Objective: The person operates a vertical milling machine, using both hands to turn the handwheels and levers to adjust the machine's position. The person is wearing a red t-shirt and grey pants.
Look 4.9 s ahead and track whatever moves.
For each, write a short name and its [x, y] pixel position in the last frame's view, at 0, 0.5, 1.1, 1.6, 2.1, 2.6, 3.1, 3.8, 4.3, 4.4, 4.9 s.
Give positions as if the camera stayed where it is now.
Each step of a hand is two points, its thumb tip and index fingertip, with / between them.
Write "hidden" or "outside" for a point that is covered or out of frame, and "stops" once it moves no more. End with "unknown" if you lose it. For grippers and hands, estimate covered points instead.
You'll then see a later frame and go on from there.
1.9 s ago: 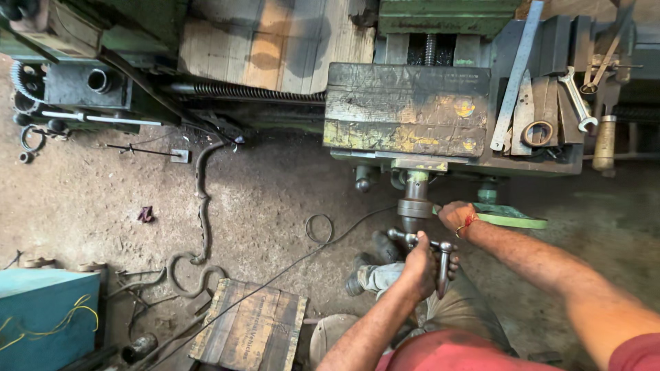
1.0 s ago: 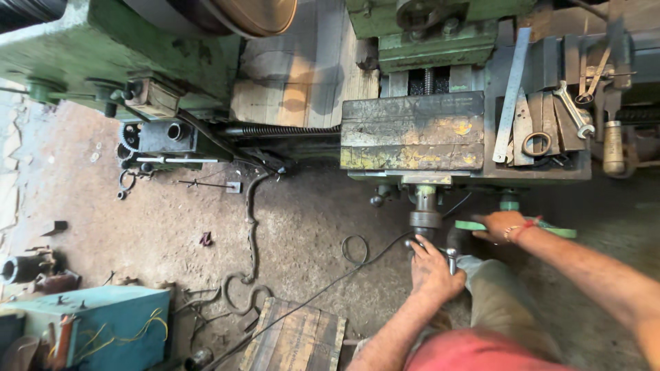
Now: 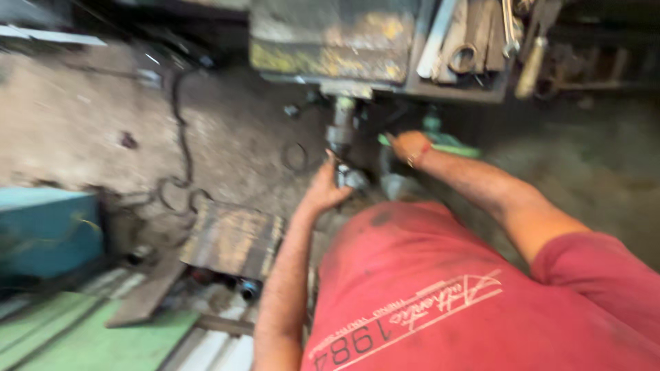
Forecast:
green handwheel: [431, 145] [434, 143] [433, 143] [433, 143] [430, 143] [433, 142] [433, 147] [435, 147] [436, 148] [440, 146] [447, 146]
left hand: [350, 183]/[334, 148] [348, 191]/[333, 149] [341, 192]/[336, 152] [338, 194]/[337, 155] [342, 167]/[339, 167] [338, 165]/[336, 164] [338, 169]/[337, 166] [337, 170]/[338, 169] [342, 175]/[337, 168] [346, 175]/[340, 165] [354, 175]/[345, 162]
right hand: [388, 139]/[399, 143] [399, 145]/[387, 136] [401, 148]/[387, 142] [401, 146]/[387, 141] [398, 146]/[384, 141] [400, 145]/[386, 141] [398, 148]/[387, 145] [402, 149]/[387, 144] [405, 149]/[389, 143] [407, 150]/[396, 144] [408, 149]/[396, 141]

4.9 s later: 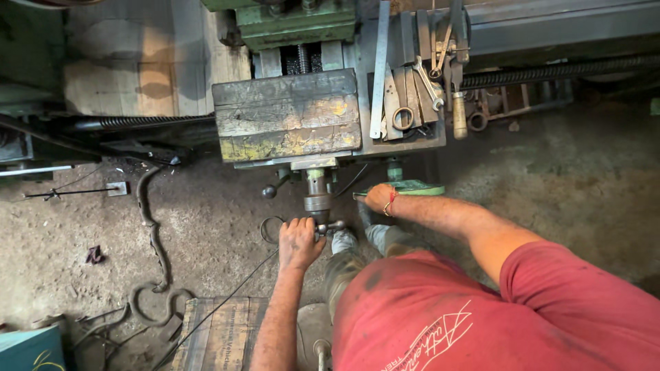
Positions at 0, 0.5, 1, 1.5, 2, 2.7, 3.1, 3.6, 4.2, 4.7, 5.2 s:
green handwheel: [400, 191] [389, 198] [380, 199] [382, 198] [388, 197] [392, 196] [392, 196] stops
left hand: [323, 238]/[312, 228] [317, 248]/[304, 235] [323, 249]/[310, 240] [326, 251]/[311, 240] [328, 249]/[312, 240] [317, 241]/[308, 234] [316, 240]/[308, 233] [314, 238]/[308, 229] [314, 235]/[310, 225] [316, 233]/[312, 222] [351, 227]/[302, 227]

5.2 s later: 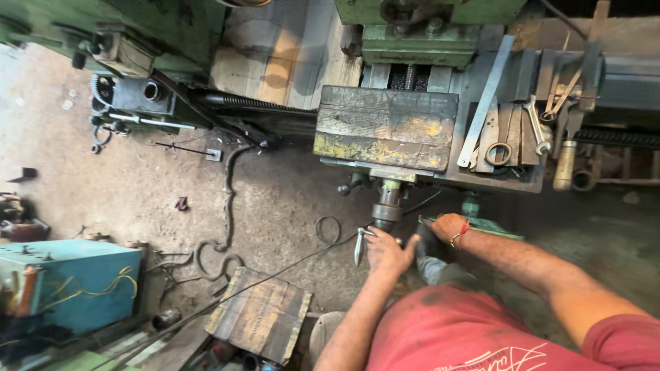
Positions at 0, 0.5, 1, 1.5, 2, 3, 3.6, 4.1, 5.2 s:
left hand: [415, 241]/[367, 228] [404, 244]/[368, 223] [397, 244]/[371, 229] [394, 246]/[374, 234] [395, 244]/[379, 234] [391, 248]/[385, 235] [389, 247]/[386, 234] [390, 246]/[384, 233] [396, 238]/[375, 235]
right hand: [435, 226]/[431, 223] [435, 226]/[423, 219] [431, 227]/[419, 220] [432, 230]/[420, 224] [432, 234]/[436, 234] [432, 234]/[418, 223] stops

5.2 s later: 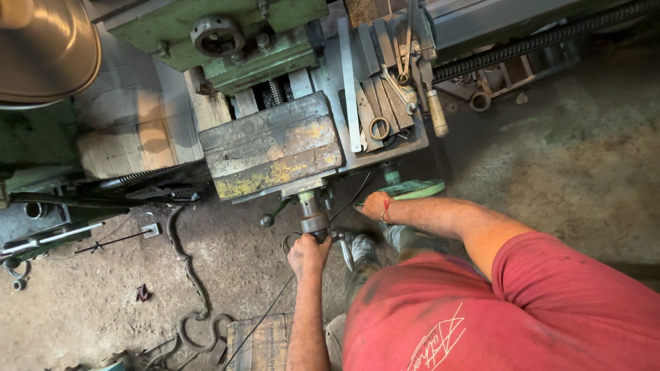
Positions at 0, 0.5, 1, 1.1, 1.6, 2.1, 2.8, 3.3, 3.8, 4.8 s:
chrome ball crank handle: [321, 243] [323, 244] [324, 243] [324, 243] [324, 243] [329, 243] [338, 235] stops
green handwheel: [403, 193] [403, 194] [403, 193] [403, 194] [402, 194] [408, 193] [413, 182] [408, 187] [411, 189] [407, 182]
left hand: [331, 237]/[313, 244] [332, 237]/[312, 245] [333, 238]/[312, 246] [332, 238]/[312, 246] [332, 238]/[311, 246] [334, 238]/[316, 246] [337, 229]/[318, 232] [332, 232]/[313, 238] [331, 234]/[316, 242] [332, 226]/[322, 228]
right hand: [367, 210]/[354, 206] [366, 211]/[356, 207] [367, 211]/[356, 208] [365, 211]/[356, 208] [365, 211]/[356, 208] [368, 212]/[363, 209] [368, 205]/[374, 203] [369, 209]/[369, 208] [371, 212]/[373, 211] [369, 206]/[370, 205]

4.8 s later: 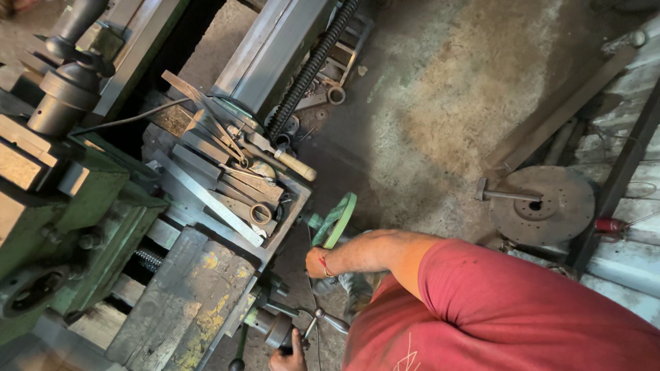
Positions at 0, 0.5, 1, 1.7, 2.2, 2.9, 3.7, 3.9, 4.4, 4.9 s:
chrome ball crank handle: [306, 334] [307, 336] [309, 337] [312, 338] [302, 359] [306, 350] outside outside outside outside
green handwheel: [333, 227] [337, 226] [340, 227] [343, 225] [348, 260] [321, 262] [322, 259] stops
left hand: [298, 328]/[292, 334] [299, 328]/[295, 343] [301, 331]/[297, 347] [305, 330]/[299, 346] [291, 348]/outside [300, 340]/[319, 328] [326, 355]/outside [323, 358]/outside outside outside
right hand: [319, 272]/[320, 269] [322, 271]/[322, 269] [324, 273]/[325, 270] [329, 269]/[330, 267] [325, 287]/[316, 289] [309, 296]/[298, 299] [305, 296]/[305, 291] stops

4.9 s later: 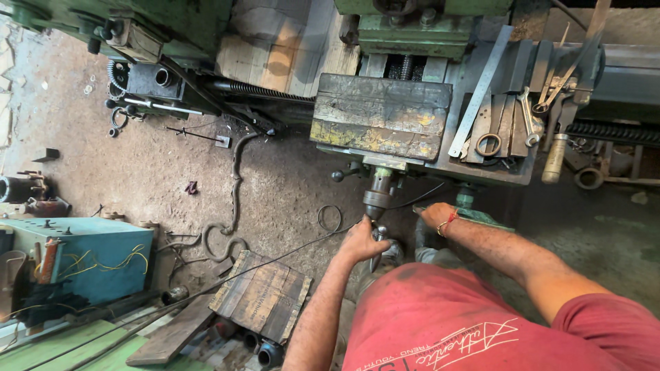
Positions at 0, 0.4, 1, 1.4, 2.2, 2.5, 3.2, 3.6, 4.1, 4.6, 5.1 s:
left hand: [387, 243]/[365, 216] [381, 242]/[373, 222] [379, 243]/[378, 226] [378, 244]/[378, 227] [372, 236]/[369, 219] [369, 225]/[365, 225] [371, 224]/[369, 223] [376, 224]/[369, 224] [372, 225]/[368, 224] [377, 229]/[369, 225] [378, 231]/[368, 224]

